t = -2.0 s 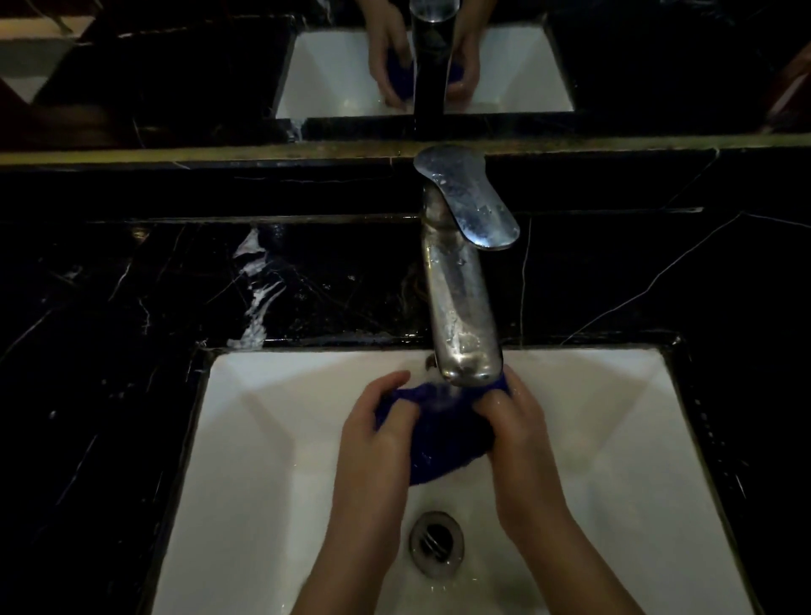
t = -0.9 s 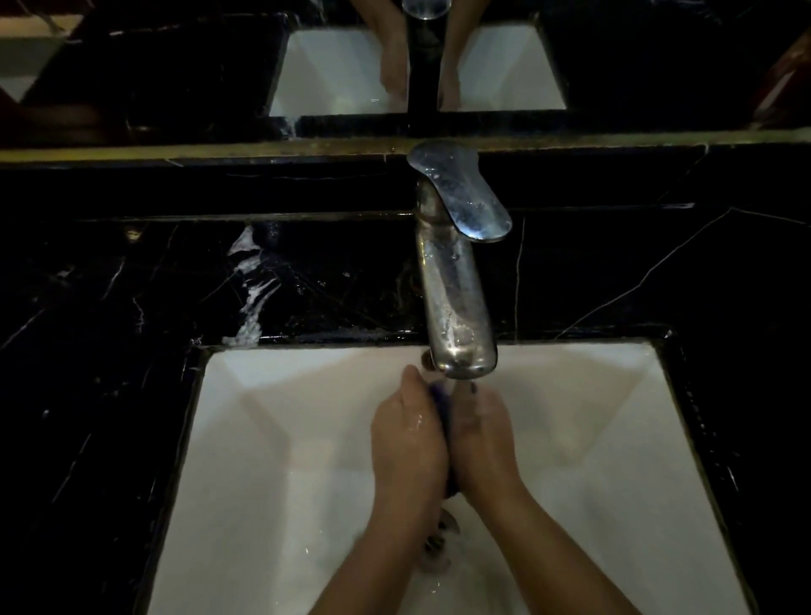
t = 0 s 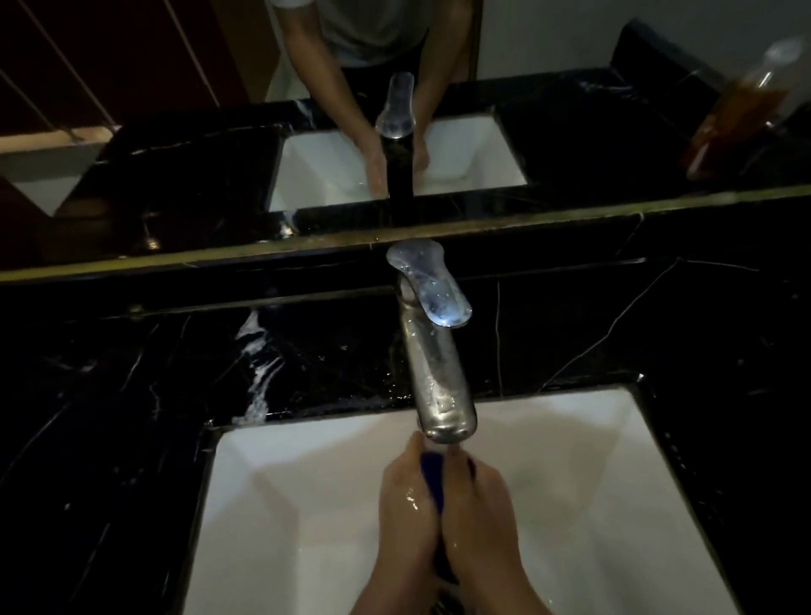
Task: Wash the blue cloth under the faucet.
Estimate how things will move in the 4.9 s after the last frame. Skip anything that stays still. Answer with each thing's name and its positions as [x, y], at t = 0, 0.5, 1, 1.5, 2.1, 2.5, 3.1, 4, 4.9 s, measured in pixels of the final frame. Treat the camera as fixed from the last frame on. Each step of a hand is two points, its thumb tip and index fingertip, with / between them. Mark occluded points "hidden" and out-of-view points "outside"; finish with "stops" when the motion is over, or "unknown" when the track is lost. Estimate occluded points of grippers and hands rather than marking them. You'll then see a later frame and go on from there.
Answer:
blue cloth: [433, 479] [445, 497] [421, 483] [448, 493] [463, 468] [458, 476] [436, 501] [451, 488] [448, 472]
left hand: [442, 438]/[461, 476] [396, 441]/[422, 461] [417, 474]/[376, 430] [409, 498]/[392, 432] [430, 436]/[452, 461] [422, 426]/[436, 427] [416, 449]/[430, 448] [406, 437]/[374, 419] [413, 418]/[425, 422]
right hand: [452, 436]/[432, 475] [470, 431]/[450, 467] [459, 432]/[469, 416] [467, 459]/[464, 424] [445, 434]/[430, 463] [436, 423]/[435, 423] [439, 436]/[431, 436] [485, 435]/[492, 395] [472, 446]/[464, 425]

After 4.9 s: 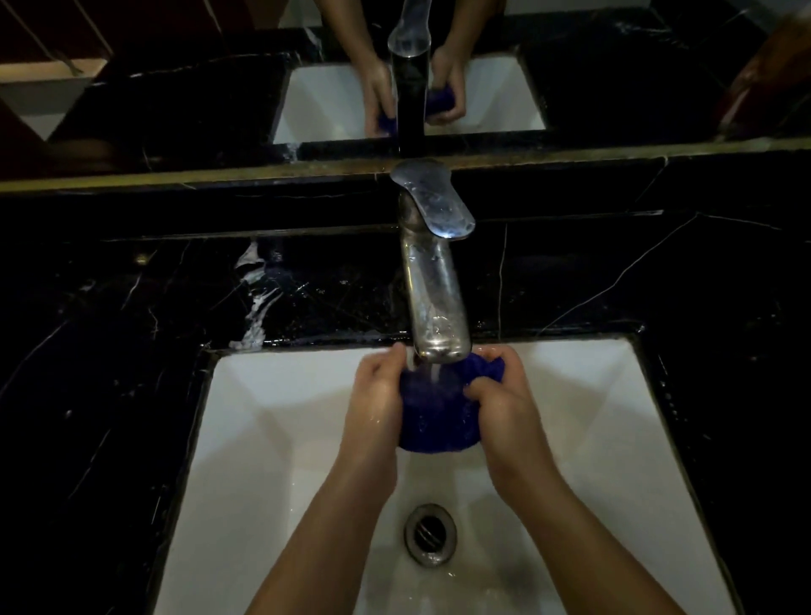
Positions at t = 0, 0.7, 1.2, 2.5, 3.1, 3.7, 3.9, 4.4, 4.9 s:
blue cloth: [440, 406] [448, 425] [436, 419] [432, 409] [430, 407] [433, 458] [428, 495] [476, 571] [462, 461]
chrome faucet lever handle: [433, 198] [433, 198] [433, 198] [433, 198] [425, 190] [437, 152] stops
left hand: [409, 352]/[421, 359] [412, 333]/[440, 357] [429, 373]/[462, 389] [394, 371]/[388, 351] [387, 366]/[384, 349] [394, 429]/[392, 397] [420, 440]/[439, 440] [519, 440]/[565, 533] [451, 426]/[478, 471]
right hand: [466, 383]/[459, 361] [434, 359]/[417, 360] [423, 356]/[435, 353] [483, 349]/[499, 283] [503, 305]/[459, 216] [411, 487]/[411, 385] [404, 544]/[403, 428] [439, 443]/[474, 456] [392, 417]/[439, 423]

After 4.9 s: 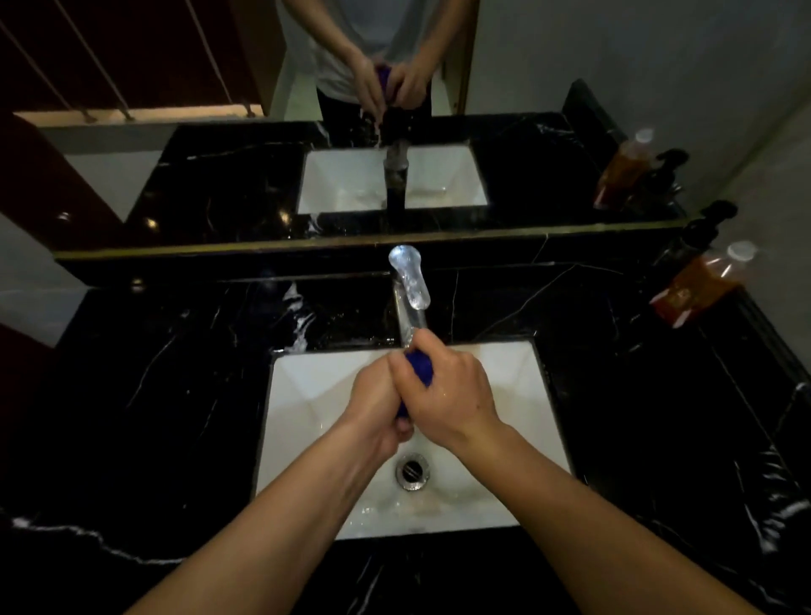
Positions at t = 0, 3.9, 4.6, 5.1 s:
blue cloth: [417, 373] [441, 320] hidden hidden
right hand: [394, 352]/[410, 362] [407, 262]/[417, 325] unknown

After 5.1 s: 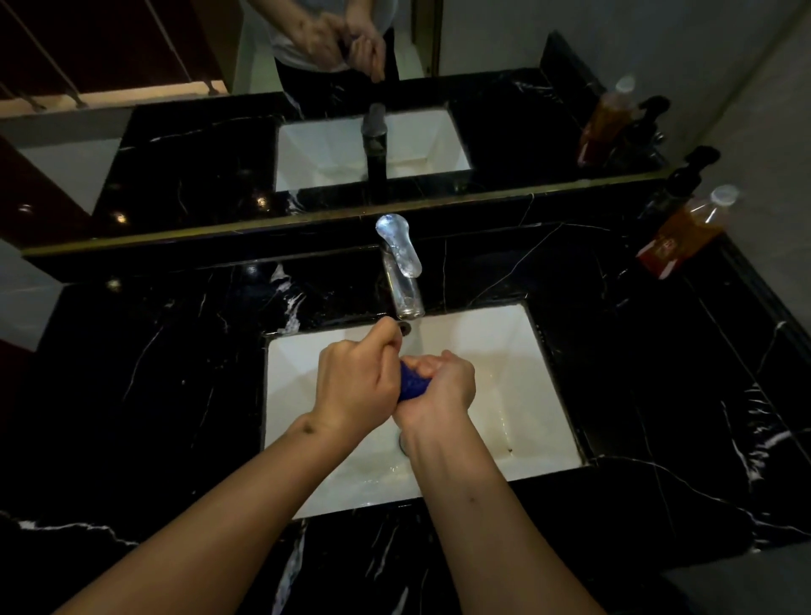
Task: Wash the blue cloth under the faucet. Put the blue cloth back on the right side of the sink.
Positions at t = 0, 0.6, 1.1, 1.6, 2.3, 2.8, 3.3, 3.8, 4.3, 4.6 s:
blue cloth: hidden [435, 388] [577, 456] outside outside outside outside [791, 511] [749, 486] [749, 449]

